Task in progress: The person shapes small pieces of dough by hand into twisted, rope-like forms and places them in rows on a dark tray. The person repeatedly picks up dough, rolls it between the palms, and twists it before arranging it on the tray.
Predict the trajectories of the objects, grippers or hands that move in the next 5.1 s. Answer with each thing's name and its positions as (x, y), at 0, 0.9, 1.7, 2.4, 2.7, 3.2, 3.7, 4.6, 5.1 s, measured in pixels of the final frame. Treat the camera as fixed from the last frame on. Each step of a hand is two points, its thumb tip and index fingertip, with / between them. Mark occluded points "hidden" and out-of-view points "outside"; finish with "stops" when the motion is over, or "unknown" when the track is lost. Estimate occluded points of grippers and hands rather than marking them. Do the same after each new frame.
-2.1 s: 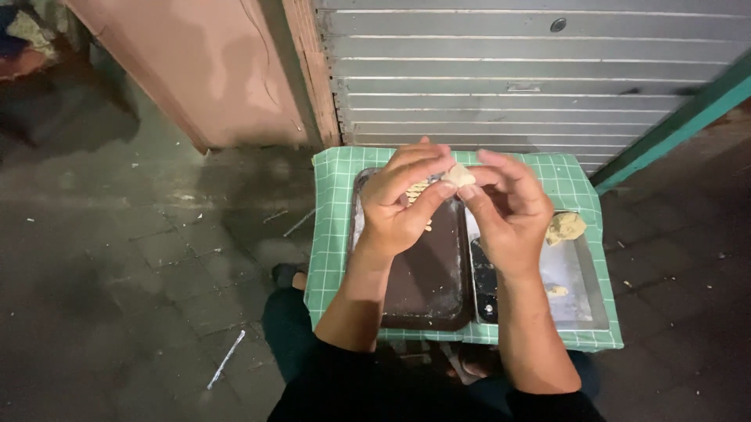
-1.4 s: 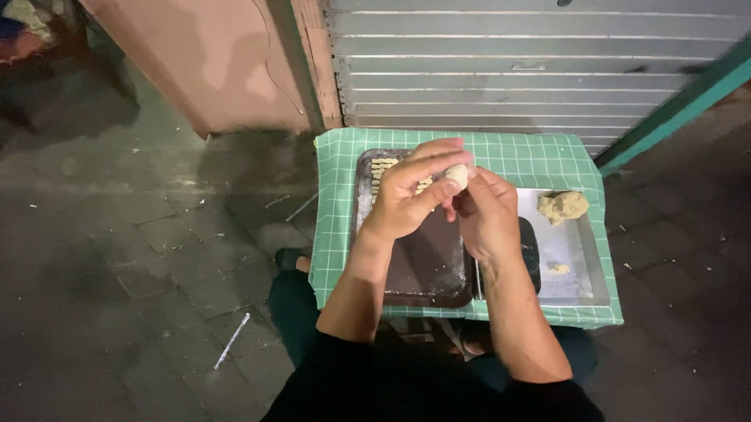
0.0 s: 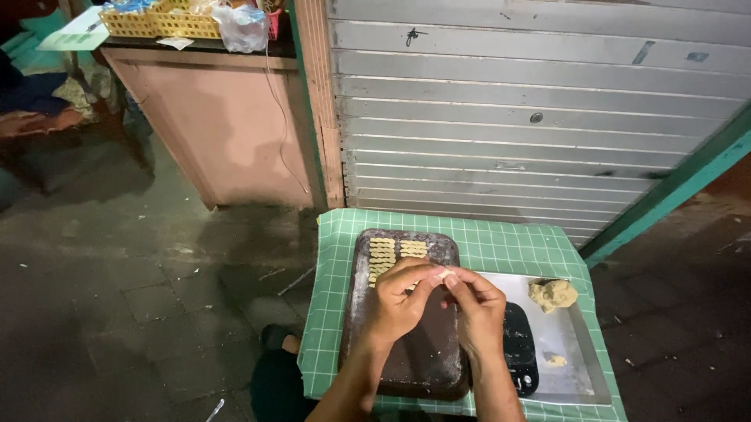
right hand: (450, 279)/(447, 269) (453, 272)/(440, 288) (443, 280)/(447, 268) (448, 271)/(433, 286) (446, 271)/(431, 286) (448, 273)/(446, 260) (450, 276)/(451, 268) (446, 270)/(435, 276) (440, 279)/(446, 267)

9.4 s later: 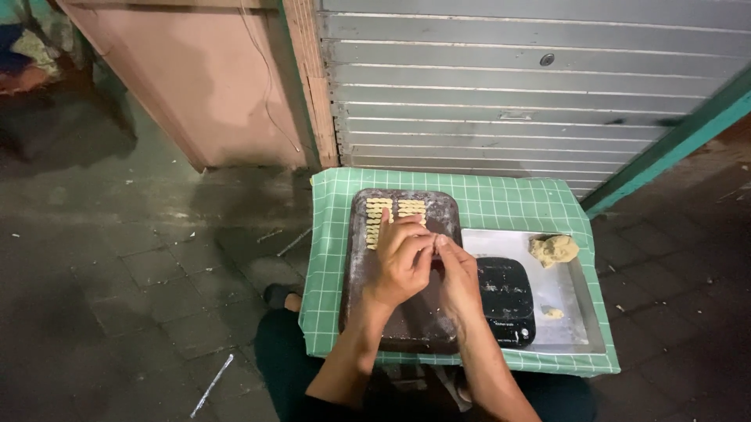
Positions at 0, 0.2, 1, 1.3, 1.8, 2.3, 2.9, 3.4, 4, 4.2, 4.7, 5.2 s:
left hand: (434, 240)/(433, 240) (438, 242)/(440, 239) (442, 250)/(434, 225) (435, 241)/(433, 240) (439, 247)/(435, 233) (439, 250)/(439, 241) (439, 249)/(440, 244) (436, 250)/(435, 241) (437, 247)/(439, 235) (438, 245)/(445, 243) (433, 252)/(434, 243) (439, 263)/(442, 239)
right hand: (442, 234)/(428, 247) (442, 237)/(433, 233) (447, 236)/(431, 250) (438, 234)/(424, 243) (443, 242)/(451, 230) (448, 239)/(437, 248) (444, 243)/(440, 235) (450, 250)/(448, 246) (447, 246)/(429, 260) (445, 243)/(431, 242) (448, 253)/(447, 244) (436, 251)/(423, 261)

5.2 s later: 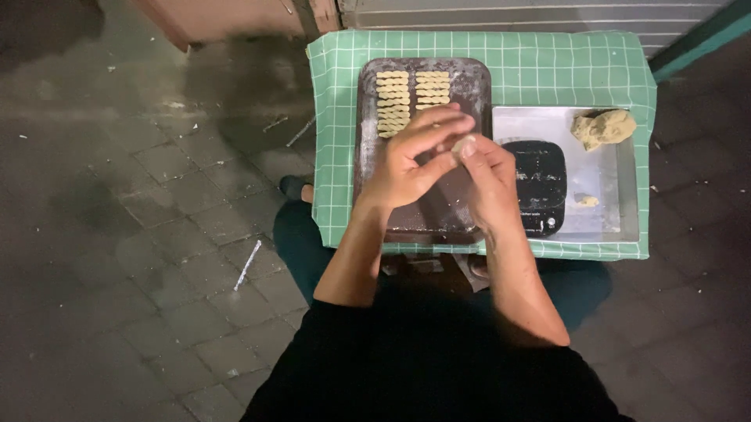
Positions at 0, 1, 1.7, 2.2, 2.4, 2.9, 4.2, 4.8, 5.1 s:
left hand: (463, 154)/(469, 124) (467, 150)/(469, 128) (465, 146)/(474, 125) (465, 147)/(468, 124) (453, 140)/(466, 128) (455, 142)/(470, 120) (455, 139)/(465, 116) (444, 136)/(467, 123) (449, 138)/(460, 121)
right hand: (461, 140)/(443, 153) (472, 137)/(462, 123) (479, 133)/(478, 134) (480, 135)/(476, 129) (466, 140)/(470, 129) (470, 137)/(473, 132) (476, 133)/(472, 126) (465, 135)/(462, 130) (470, 135)/(463, 127)

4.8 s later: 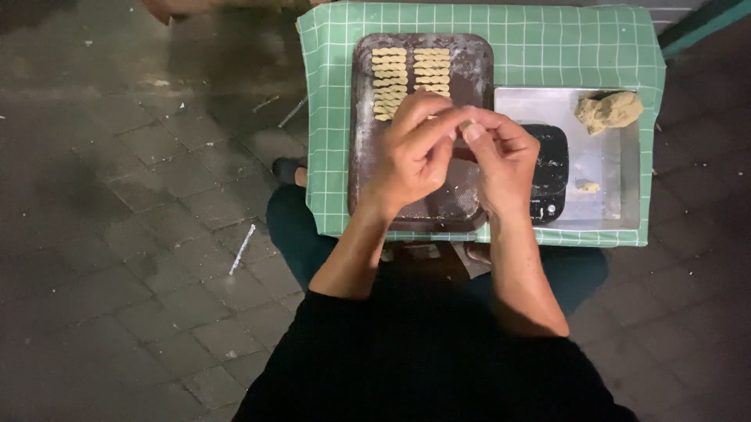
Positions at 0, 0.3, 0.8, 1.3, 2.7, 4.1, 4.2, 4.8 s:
left hand: (446, 124)/(472, 111) (452, 126)/(465, 108) (452, 126)/(473, 111) (455, 123)/(467, 96) (447, 122)/(471, 109) (454, 126)/(468, 100) (452, 125)/(471, 107) (454, 128)/(466, 108)

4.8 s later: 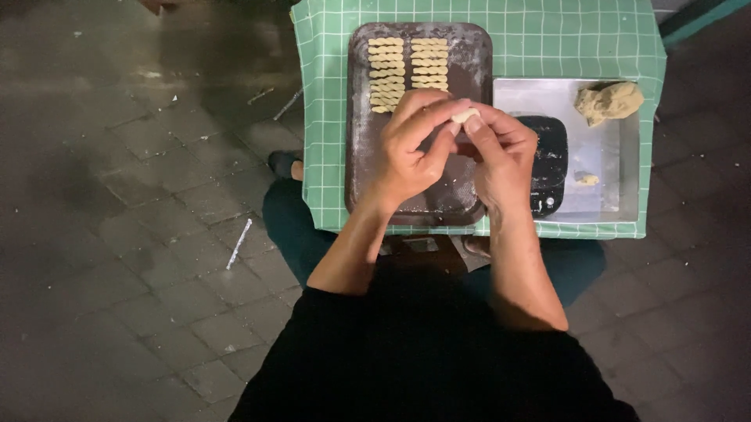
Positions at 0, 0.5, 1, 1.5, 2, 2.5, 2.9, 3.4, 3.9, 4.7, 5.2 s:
left hand: (452, 120)/(465, 100) (453, 119)/(469, 99) (467, 128)/(469, 101) (454, 117)/(464, 103) (461, 125)/(462, 98) (453, 116)/(461, 102) (451, 119)/(460, 102) (458, 127)/(467, 111) (451, 123)/(461, 109) (454, 121)/(457, 103) (447, 119)/(456, 108)
right hand: (470, 116)/(462, 111) (470, 116)/(467, 114) (478, 113)/(466, 119) (478, 114)/(471, 113) (459, 122)/(481, 95) (458, 123)/(464, 107) (468, 123)/(474, 105) (466, 128)/(474, 106) (462, 121)/(474, 109) (472, 119)/(474, 105) (460, 123)/(474, 114)

